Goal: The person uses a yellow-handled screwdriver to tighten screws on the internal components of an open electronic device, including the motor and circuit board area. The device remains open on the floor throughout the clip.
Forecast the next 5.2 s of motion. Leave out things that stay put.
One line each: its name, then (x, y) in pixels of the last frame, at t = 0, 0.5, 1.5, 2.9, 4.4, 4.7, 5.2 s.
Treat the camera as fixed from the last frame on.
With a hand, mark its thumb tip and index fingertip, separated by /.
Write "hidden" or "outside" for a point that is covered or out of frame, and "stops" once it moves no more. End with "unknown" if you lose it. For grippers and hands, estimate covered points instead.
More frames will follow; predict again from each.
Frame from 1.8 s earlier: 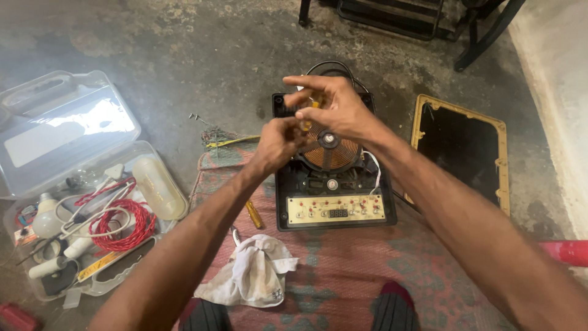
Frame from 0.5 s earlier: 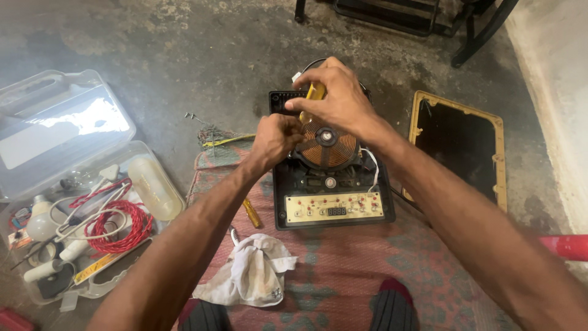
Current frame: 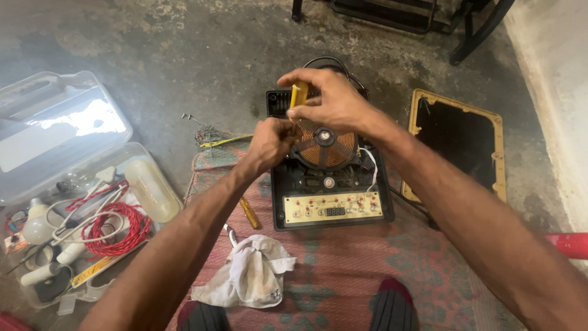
long yellow-handled screwdriver: (295, 111) (296, 118) (294, 115) (292, 118) (292, 120) (294, 120) (288, 122)
right hand: (289, 114)/(277, 84) (302, 95)/(291, 64) (301, 91)/(294, 63) (290, 102)/(307, 88) (291, 106)/(289, 89) (287, 112)/(309, 91) (284, 107)/(278, 89)

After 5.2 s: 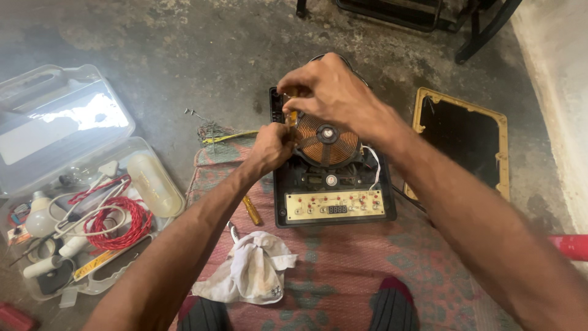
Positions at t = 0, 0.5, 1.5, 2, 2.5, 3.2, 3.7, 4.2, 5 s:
long yellow-handled screwdriver: (292, 121) (294, 122) (293, 121) (292, 120) (297, 119) (288, 108) (290, 108) (269, 75) (237, 78)
left hand: (288, 143)/(299, 140) (287, 142)/(298, 141) (287, 145)/(297, 143) (289, 143)/(297, 140) (292, 143)/(298, 141) (288, 143)/(289, 143) (288, 135)/(292, 132) (224, 118)/(223, 115) (193, 124)/(187, 117)
right hand: (289, 107)/(282, 89) (292, 118)/(279, 96) (286, 114)/(284, 94) (286, 113)/(286, 92) (288, 107)/(293, 89) (278, 111)/(285, 89) (285, 98)/(285, 76) (288, 50)/(296, 38) (253, 54)/(258, 49)

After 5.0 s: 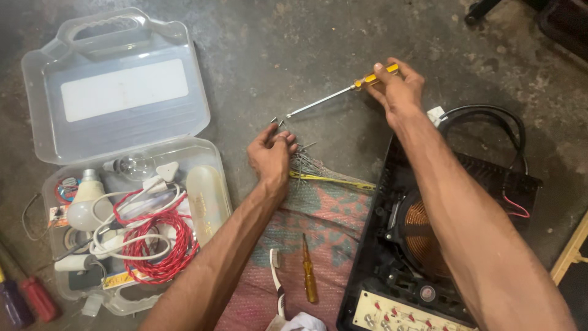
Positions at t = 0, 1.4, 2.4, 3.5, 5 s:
long yellow-handled screwdriver: (345, 90) (347, 100) (348, 99) (387, 102) outside
small metal screw: (282, 122) (288, 128) (290, 129) (314, 125) (504, 290)
left hand: (280, 137)/(275, 124) (284, 134)/(287, 126) (283, 135)/(288, 128) (298, 131)/(309, 124) (418, 225)/(426, 221)
right hand: (378, 69)/(386, 60) (378, 77)/(386, 68) (378, 77)/(387, 67) (432, 76)/(432, 73) outside

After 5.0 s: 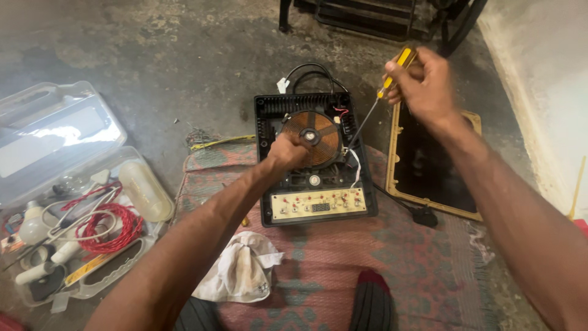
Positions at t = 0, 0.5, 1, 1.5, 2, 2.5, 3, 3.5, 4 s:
long yellow-handled screwdriver: (379, 97) (387, 113) (383, 116) (382, 120) (379, 120) (373, 120) (371, 125) (359, 118) (361, 119)
small metal screw: (347, 151) (360, 150) (359, 146) (358, 148) (356, 149) hidden hidden hidden hidden
left hand: (304, 155)/(310, 152) (334, 165)/(340, 160) (326, 168)/(337, 162) (326, 165)/(337, 160) (328, 165)/(338, 159) (329, 165)/(340, 159) (333, 160)/(337, 160) (358, 134)/(360, 132) (355, 137)/(359, 135)
right hand: (389, 65)/(392, 66) (398, 89)/(401, 87) (394, 96)/(397, 91) (391, 101)/(394, 94) (387, 100)/(390, 94) (377, 103)/(381, 97) (357, 116)/(371, 98) (362, 100)/(364, 81) (365, 100)/(365, 81)

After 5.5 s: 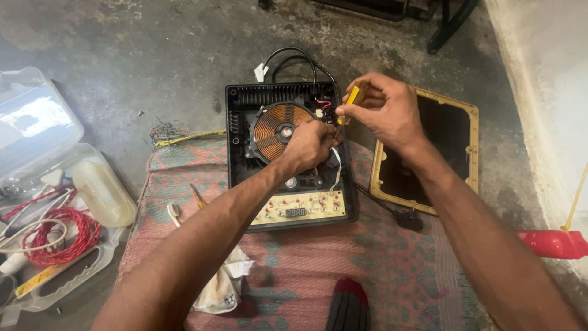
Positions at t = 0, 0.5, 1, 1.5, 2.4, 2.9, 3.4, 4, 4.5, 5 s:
left hand: (331, 138)/(338, 140) (331, 138)/(338, 139) (330, 144)/(335, 147) (326, 146)/(334, 148) (326, 148)/(332, 150) (324, 152)/(329, 152) (328, 150)/(333, 146) (329, 148)/(331, 149) (328, 147)/(330, 151) (340, 132)/(340, 135)
right hand: (341, 111)/(349, 90) (343, 109)/(348, 85) (336, 106)/(359, 92) (336, 117)/(347, 104) (338, 110)/(352, 98) (339, 124)/(337, 102) (335, 123)/(337, 86) (334, 116)/(337, 77) (339, 106)/(347, 78) (342, 117)/(337, 77)

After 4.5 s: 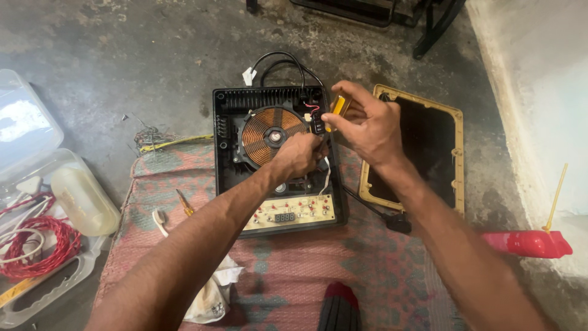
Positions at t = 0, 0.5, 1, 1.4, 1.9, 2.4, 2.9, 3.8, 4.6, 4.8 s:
long yellow-handled screwdriver: (330, 126) (326, 130) (328, 122) (330, 118) (332, 122) (336, 116) (337, 115) (332, 120) (331, 115) (327, 121)
left hand: (316, 154)/(318, 158) (328, 140)/(328, 142) (336, 128)/(338, 116) (336, 128)/(340, 118) (344, 134)/(341, 121) (341, 124)/(339, 111) (341, 122)/(340, 113) (339, 125)/(335, 114) (340, 121)/(339, 107) (341, 118)/(330, 109)
right hand: (325, 115)/(333, 87) (328, 125)/(323, 86) (336, 119)/(325, 82) (334, 113)/(334, 89) (337, 121)/(329, 92) (340, 123)/(332, 90) (339, 119)/(341, 97) (341, 119)/(334, 92) (334, 113)/(337, 87) (335, 118)/(331, 89)

